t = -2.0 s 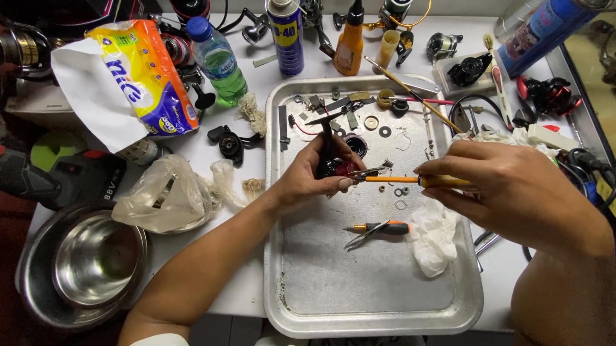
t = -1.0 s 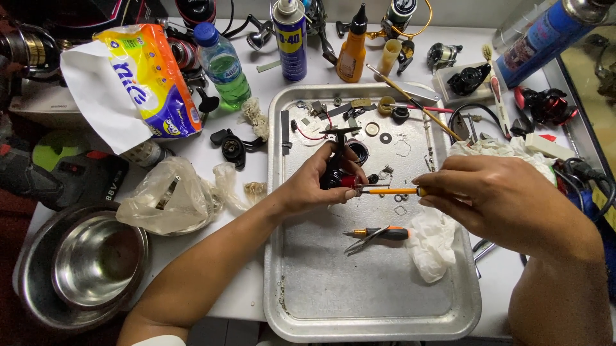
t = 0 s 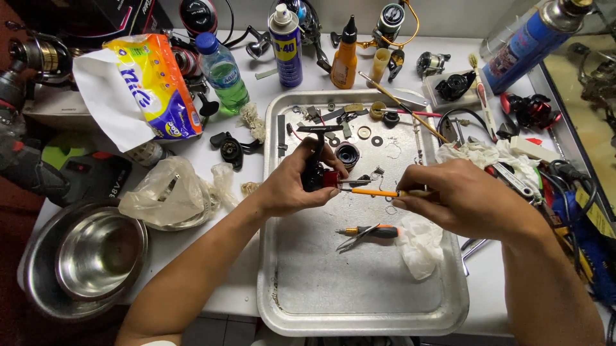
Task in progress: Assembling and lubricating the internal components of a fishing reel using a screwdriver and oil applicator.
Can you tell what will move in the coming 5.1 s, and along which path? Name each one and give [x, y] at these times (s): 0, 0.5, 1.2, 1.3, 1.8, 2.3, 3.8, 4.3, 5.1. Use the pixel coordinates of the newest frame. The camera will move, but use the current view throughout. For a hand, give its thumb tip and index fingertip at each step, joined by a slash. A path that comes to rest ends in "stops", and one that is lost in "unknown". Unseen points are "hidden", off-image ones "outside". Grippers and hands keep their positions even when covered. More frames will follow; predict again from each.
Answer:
black and red fishing reel body: [318, 174] [310, 183] [316, 193] [319, 196] [318, 199] [318, 196] [316, 193] stops
yellow screwdriver: [398, 194] [384, 196] [388, 208] [389, 210] [387, 215] [386, 211] [389, 210] [396, 211] [392, 205]
left hand: [336, 192]/[336, 162] [328, 201]/[325, 171] [333, 211]/[331, 182] [334, 215]/[332, 185] [335, 218]/[333, 187] [334, 215]/[332, 186] [340, 211]/[335, 180] [335, 214]/[335, 186] [330, 212]/[330, 183]
right hand: [398, 204]/[401, 200] [389, 197]/[383, 194] [392, 213]/[397, 209] [390, 215]/[396, 208] [384, 224]/[390, 214] [385, 217]/[395, 211] [391, 219]/[390, 209] [400, 227]/[398, 209] [397, 217]/[394, 200]

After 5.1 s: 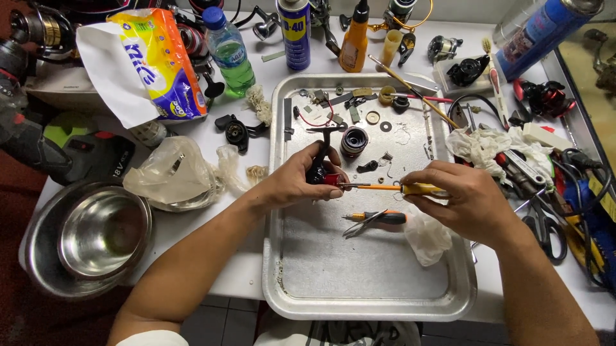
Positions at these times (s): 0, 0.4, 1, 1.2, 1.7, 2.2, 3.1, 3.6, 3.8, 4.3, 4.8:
black and red fishing reel body: [321, 173] [321, 174] [328, 181] stops
yellow screwdriver: [402, 188] [399, 189] [399, 199] [398, 198] [401, 199] [400, 197] [398, 195] [397, 196] [399, 203] [395, 204] [393, 205]
left hand: [338, 194]/[338, 165] [338, 195]/[339, 166] [341, 205]/[343, 175] [340, 205]/[342, 175] [342, 209]/[348, 176] [342, 208]/[346, 177] [339, 203]/[338, 173] [340, 201]/[338, 172] [343, 207]/[342, 178] [344, 209]/[342, 179] [342, 203]/[340, 173]
right hand: [407, 200]/[404, 183] [406, 189]/[401, 187] [401, 214]/[404, 189] [396, 209]/[407, 199] [399, 210]/[410, 203] [397, 208]/[406, 201] [399, 202]/[400, 194] [398, 203]/[398, 197] [400, 217]/[395, 204] [395, 206]/[395, 208] [396, 205]/[403, 210]

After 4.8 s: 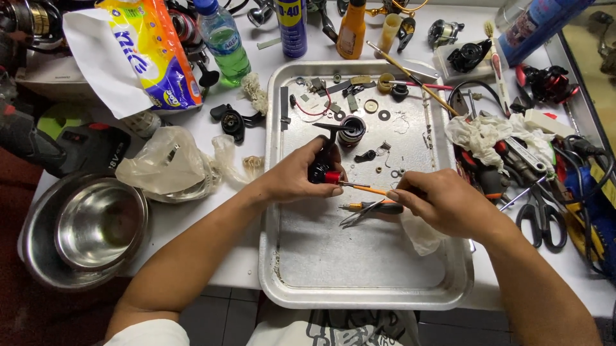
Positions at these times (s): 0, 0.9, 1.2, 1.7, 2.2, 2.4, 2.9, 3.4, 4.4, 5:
yellow screwdriver: [391, 194] [392, 190] [388, 188] [398, 200] [399, 181] [398, 182] [398, 182] [395, 178] [406, 184] [396, 189]
right hand: [393, 194]/[401, 199] [394, 196]/[395, 189] [394, 192]/[393, 191] [395, 211]/[393, 203] [405, 195]/[393, 176] [404, 195]/[392, 176] [405, 195]/[392, 175] [405, 186]/[393, 173] [408, 203]/[408, 184] [398, 198]/[396, 187]

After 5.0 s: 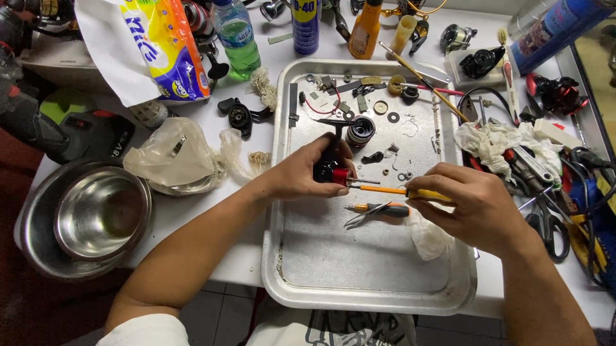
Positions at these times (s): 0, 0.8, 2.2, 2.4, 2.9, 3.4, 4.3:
right hand: [409, 201]/[407, 190] [411, 192]/[409, 189] [412, 194]/[409, 189] [411, 196]/[408, 189] [401, 209]/[403, 195] [397, 199]/[409, 189] [402, 213]/[406, 195]

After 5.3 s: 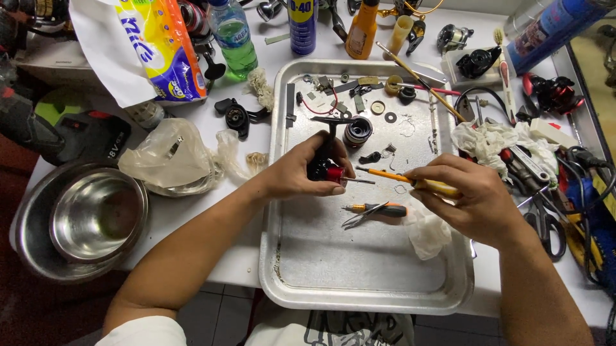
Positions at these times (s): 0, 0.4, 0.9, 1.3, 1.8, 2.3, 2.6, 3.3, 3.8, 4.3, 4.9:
black and red fishing reel body: [324, 167] [325, 170] [325, 169] [325, 172] [329, 180] [331, 184] [327, 176] [323, 166] [323, 169] [327, 179] [324, 176]
yellow screwdriver: [413, 181] [400, 184] [398, 183] [392, 188] [395, 203] [398, 206] [400, 195] [394, 190] [391, 191] [391, 199] [393, 192]
left hand: [341, 191]/[346, 159] [341, 195]/[347, 166] [341, 194]/[346, 161] [340, 197]/[343, 162] [340, 204]/[351, 169] [342, 208]/[350, 177] [342, 200]/[347, 164] [334, 190]/[338, 155] [338, 192]/[340, 160] [341, 201]/[345, 170] [341, 199]/[342, 162]
right hand: [414, 195]/[408, 178] [408, 196]/[397, 179] [405, 184]/[393, 180] [397, 194]/[387, 185] [397, 208]/[385, 203] [397, 213]/[393, 212] [404, 204]/[395, 191] [401, 200]/[389, 185] [395, 198]/[387, 186] [391, 210]/[386, 195] [391, 197]/[391, 191]

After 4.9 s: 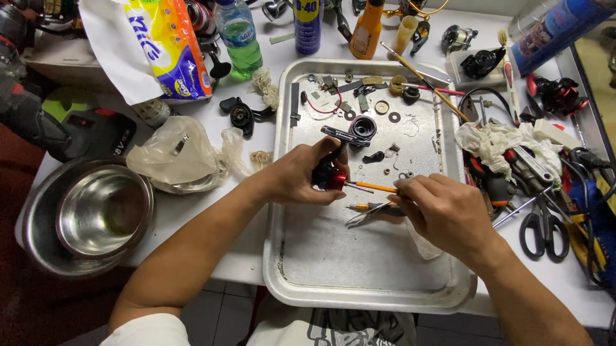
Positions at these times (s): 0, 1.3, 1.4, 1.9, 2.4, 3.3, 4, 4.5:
black and red fishing reel body: [328, 175] [331, 180] [331, 182] [330, 178] [322, 163] [328, 176] [333, 188] [321, 155]
yellow screwdriver: [398, 191] [390, 206] [393, 208] [397, 206] [352, 251] stops
crumpled white tissue: [426, 245] [426, 245] [426, 245] [426, 245] [426, 245] [417, 184] [336, 165] [346, 158]
left hand: [346, 197]/[346, 161] [348, 206]/[349, 169] [348, 208]/[350, 173] [348, 200]/[348, 165] [329, 140]/[333, 139] [329, 132]/[341, 162] [333, 141]/[342, 168] [296, 119]/[320, 139]
right hand: [395, 197]/[394, 191] [392, 216]/[389, 211] [395, 216]/[391, 213] [395, 210]/[394, 209] [357, 262]/[352, 249] [436, 200]/[433, 189] [343, 183]/[343, 180] [358, 178]/[357, 164]

